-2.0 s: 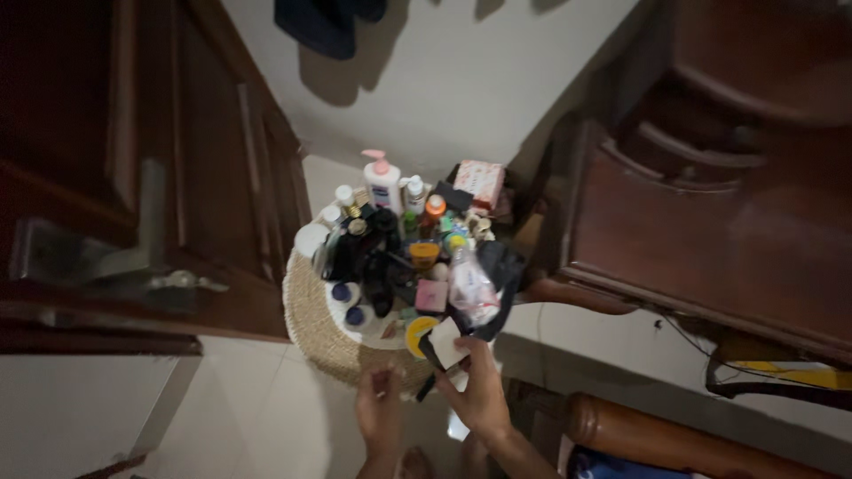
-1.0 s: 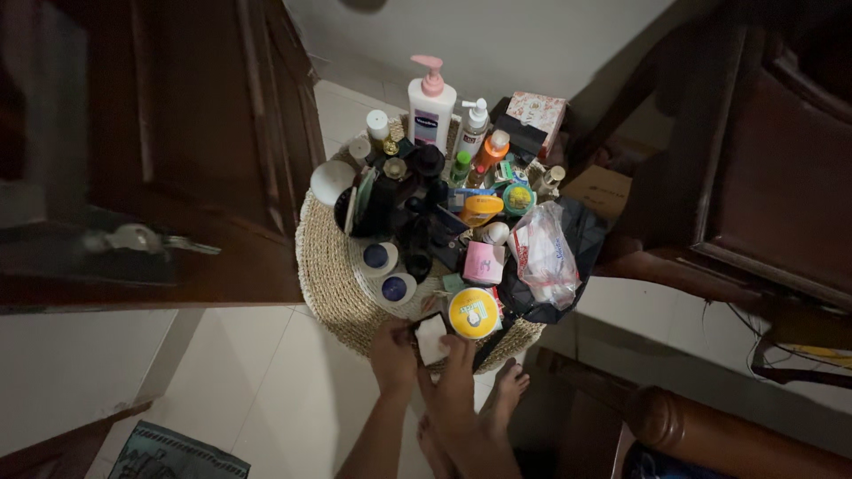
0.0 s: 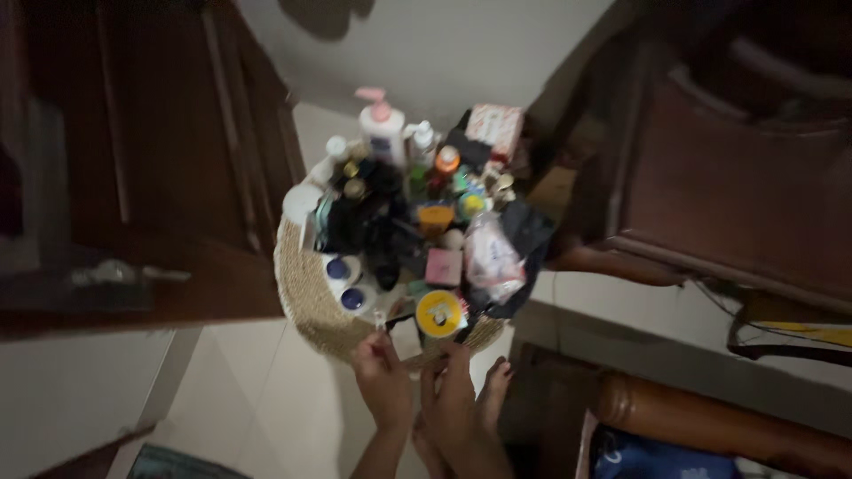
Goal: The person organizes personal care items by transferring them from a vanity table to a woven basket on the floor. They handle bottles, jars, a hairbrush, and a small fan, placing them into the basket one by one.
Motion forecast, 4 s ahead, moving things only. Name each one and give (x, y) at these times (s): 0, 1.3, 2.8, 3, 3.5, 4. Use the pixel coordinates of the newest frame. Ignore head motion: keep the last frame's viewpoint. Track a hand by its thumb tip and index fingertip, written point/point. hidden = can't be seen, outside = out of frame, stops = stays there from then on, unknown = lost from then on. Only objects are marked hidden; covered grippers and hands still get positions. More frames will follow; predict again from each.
small bottle with navy cap: hidden hidden outside outside (754, 149) (364, 329)
slim cosmetic stick with white tip: hidden hidden outside outside (825, 201) (444, 317)
left hand: (388, 343)/(384, 338) outside outside outside (787, 157)/(761, 137) (388, 321)/(370, 312)
right hand: (432, 372)/(443, 353) outside outside outside outside (455, 318)/(445, 305)

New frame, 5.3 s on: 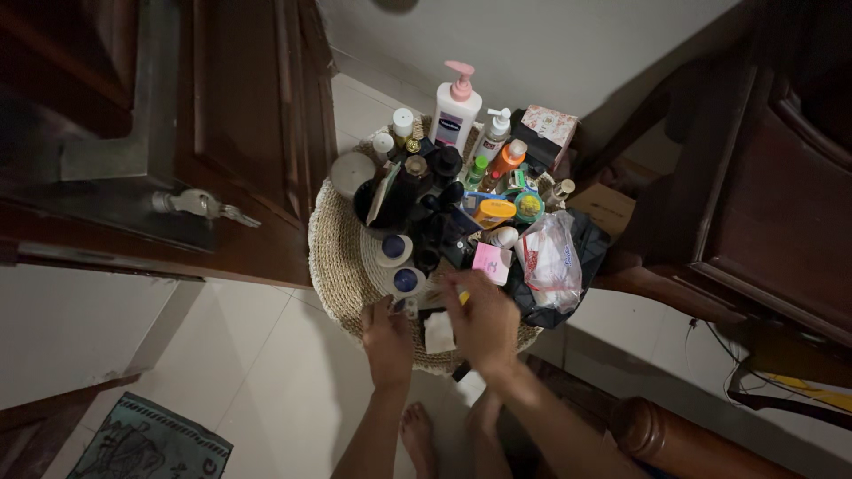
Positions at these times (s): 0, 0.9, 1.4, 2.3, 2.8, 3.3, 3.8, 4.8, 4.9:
left hand: (402, 313)/(390, 297) (417, 327)/(403, 310) (702, 188)/(697, 166) outside outside outside outside (800, 206)/(788, 186) (688, 258)/(678, 233)
right hand: (446, 290)/(451, 283) (446, 279)/(444, 272) (718, 214)/(706, 204) outside outside outside outside outside (737, 262)/(728, 227)

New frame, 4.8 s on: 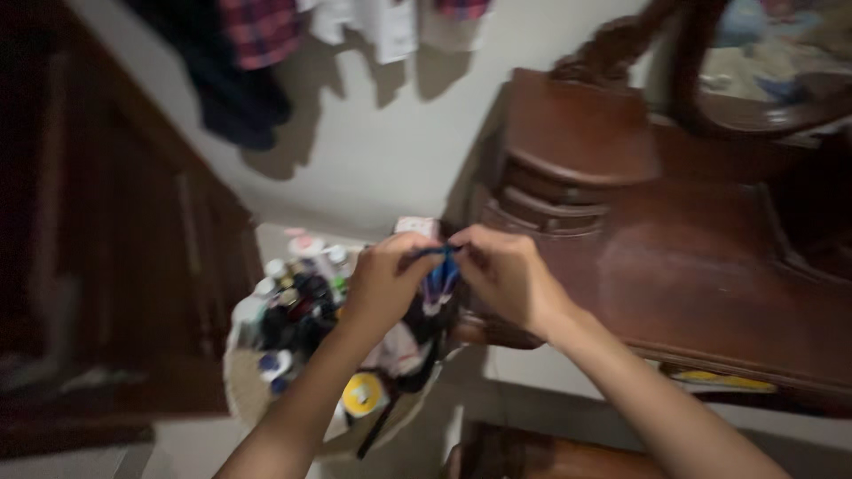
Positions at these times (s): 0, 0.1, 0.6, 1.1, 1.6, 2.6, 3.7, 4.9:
blue squeeze tube: (431, 277) (382, 321) (280, 462) (318, 455) (324, 446) hidden hidden hidden
shiny blue squeeze tube: (447, 275) (399, 317) (314, 447) (338, 450) (341, 444) hidden hidden hidden
white bottle with blue cap: outside outside outside outside outside outside outside (828, 176)
left hand: (436, 259)/(432, 249) (387, 304)/(381, 290) (284, 457)/(283, 445) (318, 452)/(316, 444) (323, 449)/(319, 434) (515, 221)/(518, 207) outside (828, 160)/(846, 145)
right hand: (458, 257)/(454, 242) (404, 300)/(398, 281) (324, 435)/(323, 427) (342, 449)/(341, 439) (349, 452)/(339, 432) (538, 243)/(543, 237) outside outside

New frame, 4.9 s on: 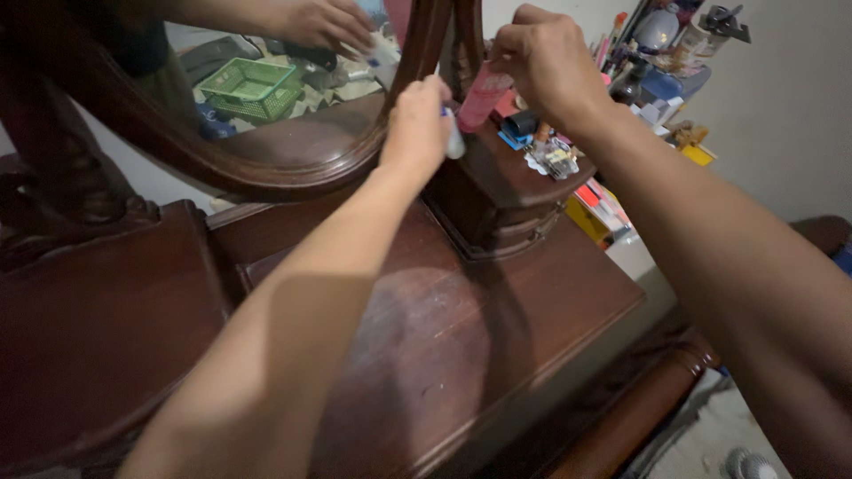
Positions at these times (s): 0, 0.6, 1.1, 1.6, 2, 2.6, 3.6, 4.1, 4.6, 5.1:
white bottle with blue cap: (451, 133) (235, 305) outside outside outside hidden hidden hidden hidden hidden
pink squeeze tube: (485, 97) (277, 295) outside hidden outside hidden hidden hidden hidden hidden
left hand: (442, 116)/(443, 96) (221, 283)/(203, 254) outside outside outside outside outside outside (477, 217)/(473, 195) (533, 175)/(527, 153)
right hand: (498, 63)/(496, 53) (302, 225)/(300, 208) outside outside outside outside outside outside/(193, 452) (520, 221)/(527, 214) (576, 152)/(583, 150)

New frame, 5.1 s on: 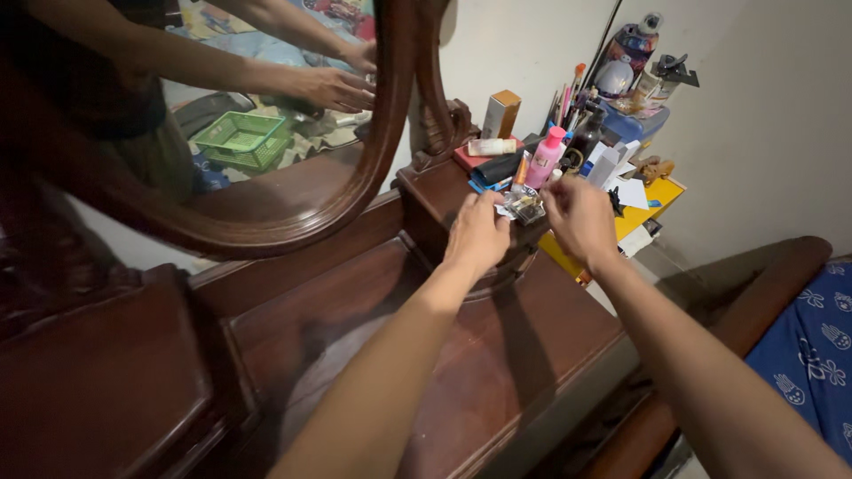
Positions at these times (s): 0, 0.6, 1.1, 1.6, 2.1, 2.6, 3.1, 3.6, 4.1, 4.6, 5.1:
white bottle with cream cap: (491, 146) (486, 142) (481, 139) (472, 132) (439, 142) (242, 357) outside hidden outside hidden hidden
orange and silver carton: (501, 116) (501, 116) (504, 124) (496, 120) (454, 131) (263, 376) outside outside outside hidden hidden
left hand: (505, 219)/(499, 199) (484, 162)/(495, 141) (484, 153)/(472, 136) (481, 147)/(464, 129) (450, 152)/(432, 139) (289, 339)/(260, 312) outside outside outside outside outside
right hand: (543, 197)/(551, 194) (511, 146)/(530, 118) (508, 104)/(520, 75) (495, 129)/(508, 107) (458, 130)/(477, 105) (302, 320)/(327, 285) outside outside outside outside outside

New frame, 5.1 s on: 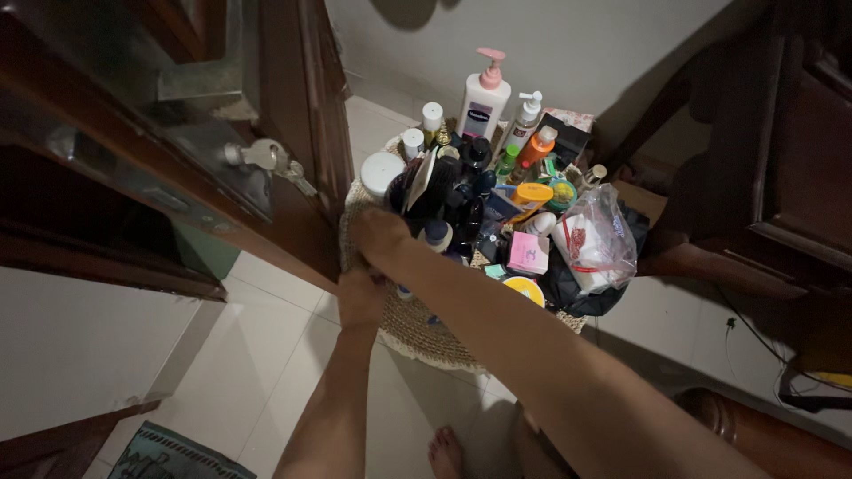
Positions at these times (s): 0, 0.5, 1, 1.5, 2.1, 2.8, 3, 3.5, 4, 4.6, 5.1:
left hand: (380, 272)/(372, 263) (370, 276)/(363, 261) (435, 259)/(429, 242) outside outside outside outside outside outside outside outside
right hand: (369, 242)/(368, 235) (380, 265)/(368, 242) (457, 242)/(464, 234) outside outside outside outside outside outside outside outside

